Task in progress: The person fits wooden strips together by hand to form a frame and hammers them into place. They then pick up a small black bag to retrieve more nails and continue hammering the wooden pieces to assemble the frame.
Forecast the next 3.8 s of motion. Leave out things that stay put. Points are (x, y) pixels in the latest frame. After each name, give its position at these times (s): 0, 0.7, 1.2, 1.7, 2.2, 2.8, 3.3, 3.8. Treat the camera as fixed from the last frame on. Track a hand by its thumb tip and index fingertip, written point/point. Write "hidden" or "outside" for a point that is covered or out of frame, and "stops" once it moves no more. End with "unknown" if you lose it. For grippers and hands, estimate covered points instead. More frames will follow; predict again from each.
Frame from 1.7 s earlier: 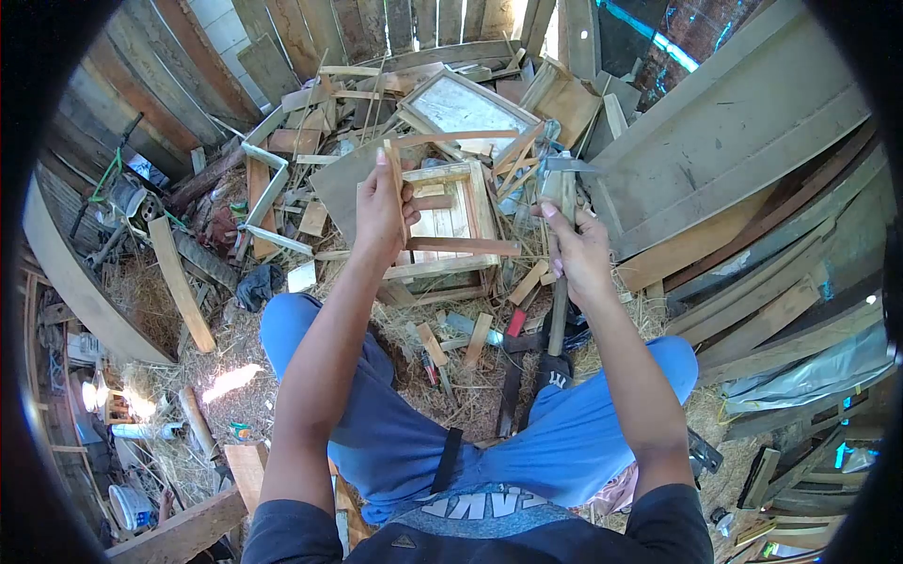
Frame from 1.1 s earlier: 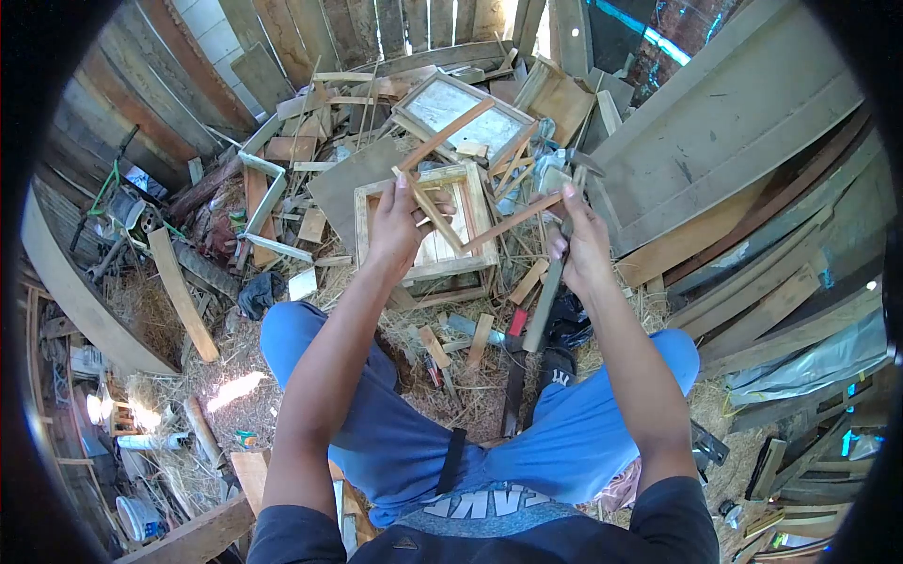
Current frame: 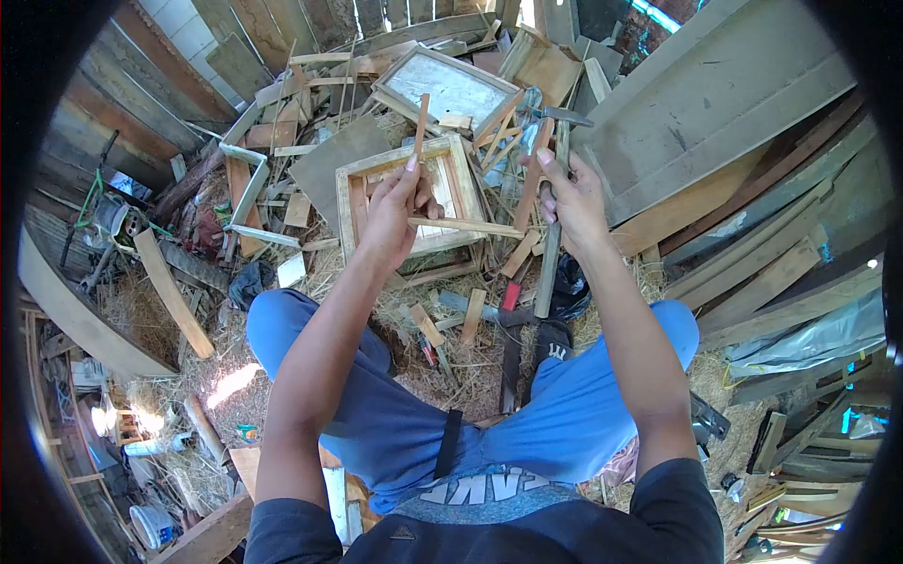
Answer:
three-sided wooden frame: (466, 226) (464, 210) (464, 203) (455, 203) (435, 224) (464, 259) (476, 264) (470, 255)
claw hammer: (556, 209) (549, 214) (535, 213) (531, 217) (571, 225) (606, 282) (585, 299) (576, 312)
left hand: (411, 155)/(428, 175) (387, 151)/(407, 169) (384, 158)/(400, 171) (380, 146)/(412, 158) (373, 165)/(396, 167) (430, 193)/(439, 196) (450, 202)/(458, 205) (438, 197)/(446, 199)
right hand: (543, 149)/(535, 149) (549, 145)/(541, 140) (522, 159)/(515, 153) (510, 165)/(505, 162) (562, 170)/(558, 171) (597, 260)/(598, 265) (578, 294)/(581, 288) (571, 251)/(572, 241)

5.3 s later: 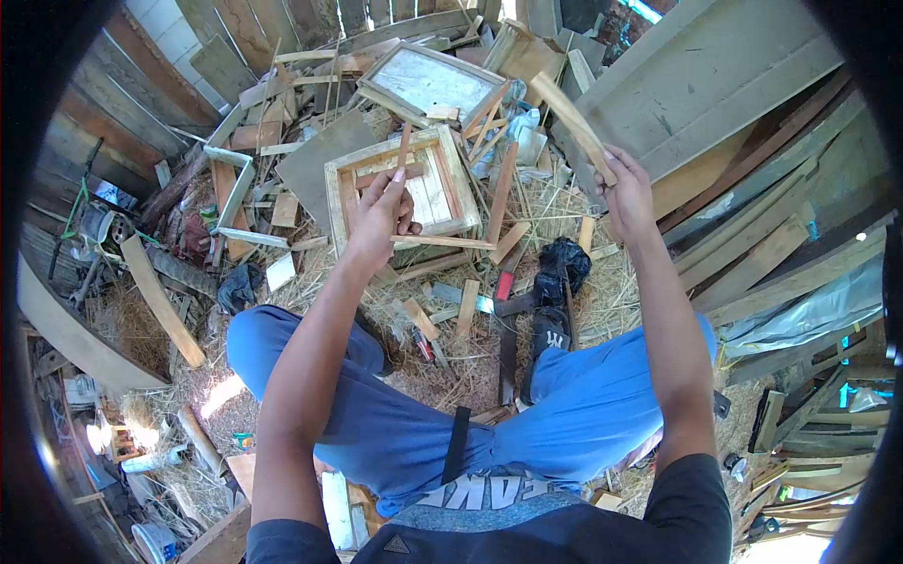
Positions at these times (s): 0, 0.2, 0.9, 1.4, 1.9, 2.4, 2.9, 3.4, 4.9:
three-sided wooden frame: (443, 241) (437, 247) (459, 263) (460, 264) (458, 264) (456, 263) (431, 265) (369, 276) (412, 248)
pale wooden strip: (573, 124) (539, 108) (481, 150) (485, 151) (486, 150) (483, 150) (518, 144) (543, 251) (543, 251)
reddish-brown wooden strip: (387, 176) (387, 176) (387, 176) (387, 176) (387, 176) (387, 176) (387, 176) (387, 176) (437, 119)
left hand: (400, 166)/(413, 175) (392, 171)/(400, 191) (422, 184)/(428, 206) (420, 183)/(430, 203) (416, 181)/(430, 200) (415, 179)/(425, 201) (399, 182)/(404, 204) (334, 201)/(343, 224) (361, 160)/(382, 186)
right hand: (606, 148)/(594, 141) (579, 140)/(568, 130) (532, 159)/(524, 151) (540, 157)/(525, 152) (545, 155)/(527, 153) (535, 162)/(523, 156) (553, 153)/(546, 153) (541, 191)/(542, 188) (495, 114)/(482, 120)

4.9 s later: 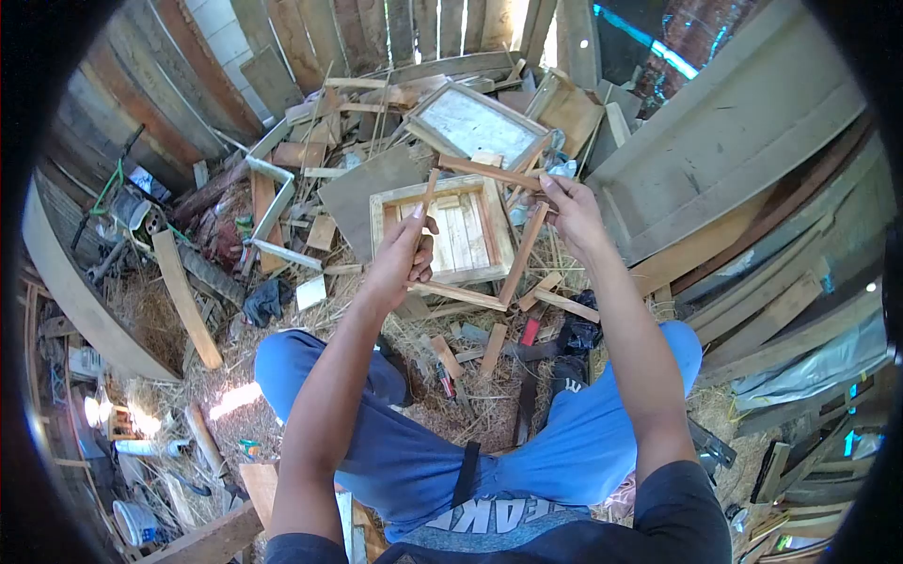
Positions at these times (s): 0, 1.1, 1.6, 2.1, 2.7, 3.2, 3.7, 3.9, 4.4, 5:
three-sided wooden frame: (459, 293) (493, 289) (491, 289) (492, 290) (491, 289) (489, 291) (492, 290) stops
reddish-brown wooden strip: (491, 172) (532, 169) (553, 152) (556, 153) (540, 163) (543, 162) (542, 167) (543, 171) stops
left hand: (419, 204)/(435, 231) (457, 195)/(474, 221) (456, 197)/(473, 222) (456, 196)/(473, 223) (454, 196)/(472, 222) (453, 195)/(473, 220) (452, 192)/(471, 221) (451, 192)/(470, 221) (448, 195)/(470, 216) (460, 200)/(470, 195)
right hand: (544, 173)/(530, 176) (587, 179)/(568, 180) (607, 169)/(581, 184) (607, 170)/(581, 185) (591, 183)/(584, 172) (587, 185)/(589, 162) (597, 183)/(589, 173) (601, 177)/(590, 173) (593, 181)/(579, 169) (590, 185)/(578, 177)

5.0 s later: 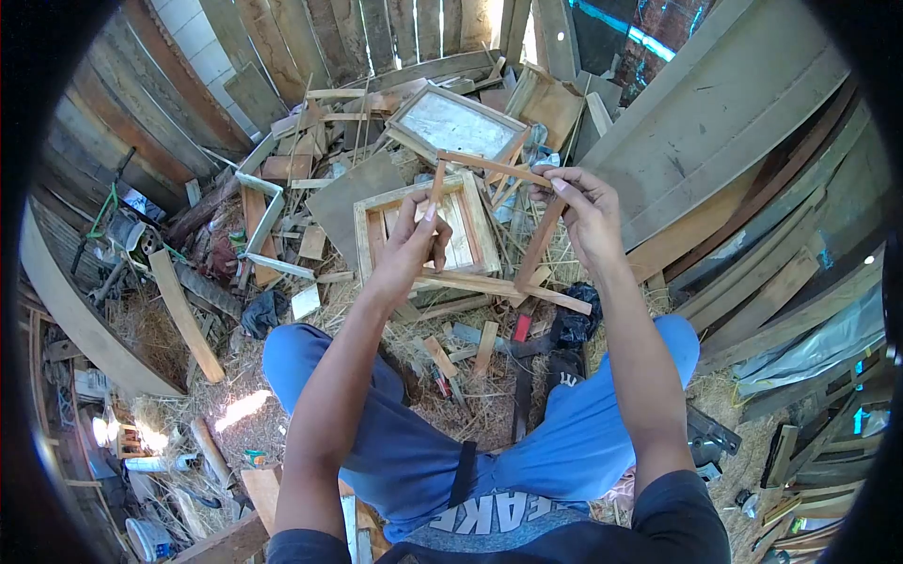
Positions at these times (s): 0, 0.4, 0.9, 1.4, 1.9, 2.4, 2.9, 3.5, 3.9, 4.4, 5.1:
three-sided wooden frame: (468, 282) (467, 298) (463, 302) (463, 305) (461, 310) (463, 312) (467, 312) (503, 291) (522, 296) (516, 297) (507, 302)
reddish-brown wooden strip: (495, 166) (478, 188) (478, 181) (475, 183) (471, 186) (466, 184) (467, 185) (499, 176) (520, 186) (518, 186) (516, 205)
left hand: (428, 201)/(440, 196) (437, 205)/(408, 158) (433, 201)/(423, 165) (427, 198)/(428, 171) (407, 186)/(420, 176) (404, 189)/(419, 183) (405, 184)/(418, 180) (438, 166)/(452, 161) (459, 169)/(473, 168) (447, 171)/(461, 170) (452, 178)/(465, 189)
right hand: (557, 175)/(545, 169) (538, 186)/(524, 182) (545, 177)/(530, 172) (543, 178)/(528, 175) (530, 184)/(517, 173) (520, 191)/(513, 169) (528, 182)/(515, 171) (553, 182)/(544, 174) (576, 192)/(565, 189) (575, 190)/(558, 187) (561, 197)/(552, 197)

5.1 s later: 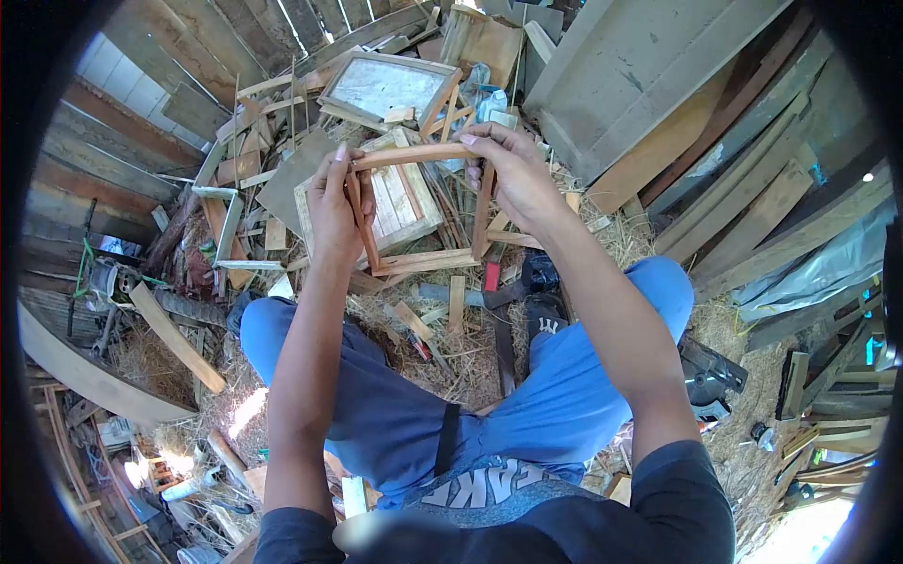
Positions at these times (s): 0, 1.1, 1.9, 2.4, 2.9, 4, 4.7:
three-sided wooden frame: (426, 261) (409, 258) (380, 257) (377, 261) (378, 263) (405, 278) (393, 276)
reddish-brown wooden strip: (415, 154) (390, 160) (350, 161) (340, 162) (337, 161) (360, 161) (362, 170)
left hand: (339, 146)/(360, 151) (315, 162)/(322, 158) (275, 170)/(285, 161) (272, 172)/(283, 164) (269, 176)/(284, 164) (291, 166)/(326, 167) (308, 177)/(322, 167)
right hand: (463, 133)/(455, 136) (454, 136)/(443, 147) (414, 128)/(406, 138) (420, 125)/(406, 133) (396, 164)/(392, 135) (415, 146)/(408, 130) (407, 151)/(406, 153)

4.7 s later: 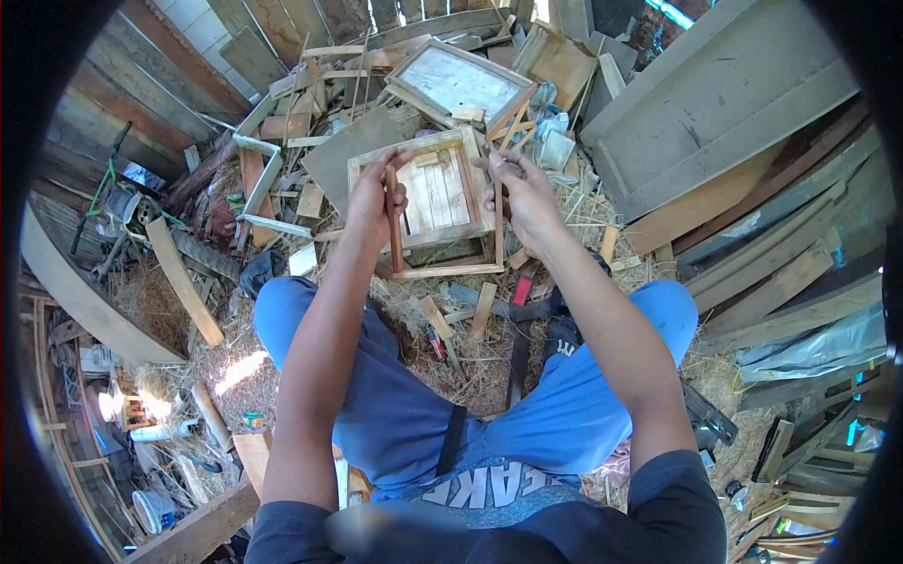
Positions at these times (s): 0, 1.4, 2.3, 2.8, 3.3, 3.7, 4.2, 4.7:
three-sided wooden frame: (447, 271) (471, 236) (476, 209) (481, 164) (478, 141) (464, 160) (438, 174) (415, 176)
left hand: (382, 151)/(396, 145) (385, 134)/(413, 133) (413, 139)/(432, 135) (416, 131)/(422, 120) (421, 130)/(434, 136) (425, 162)/(422, 176) (405, 205)/(396, 200) (390, 200)/(379, 194)
right hand: (494, 153)/(489, 154) (519, 136)/(502, 134) (529, 142)/(514, 147) (543, 137)/(533, 133) (540, 130)/(530, 145) (505, 172)/(503, 163) (483, 182)/(482, 171) (460, 185)/(461, 170)

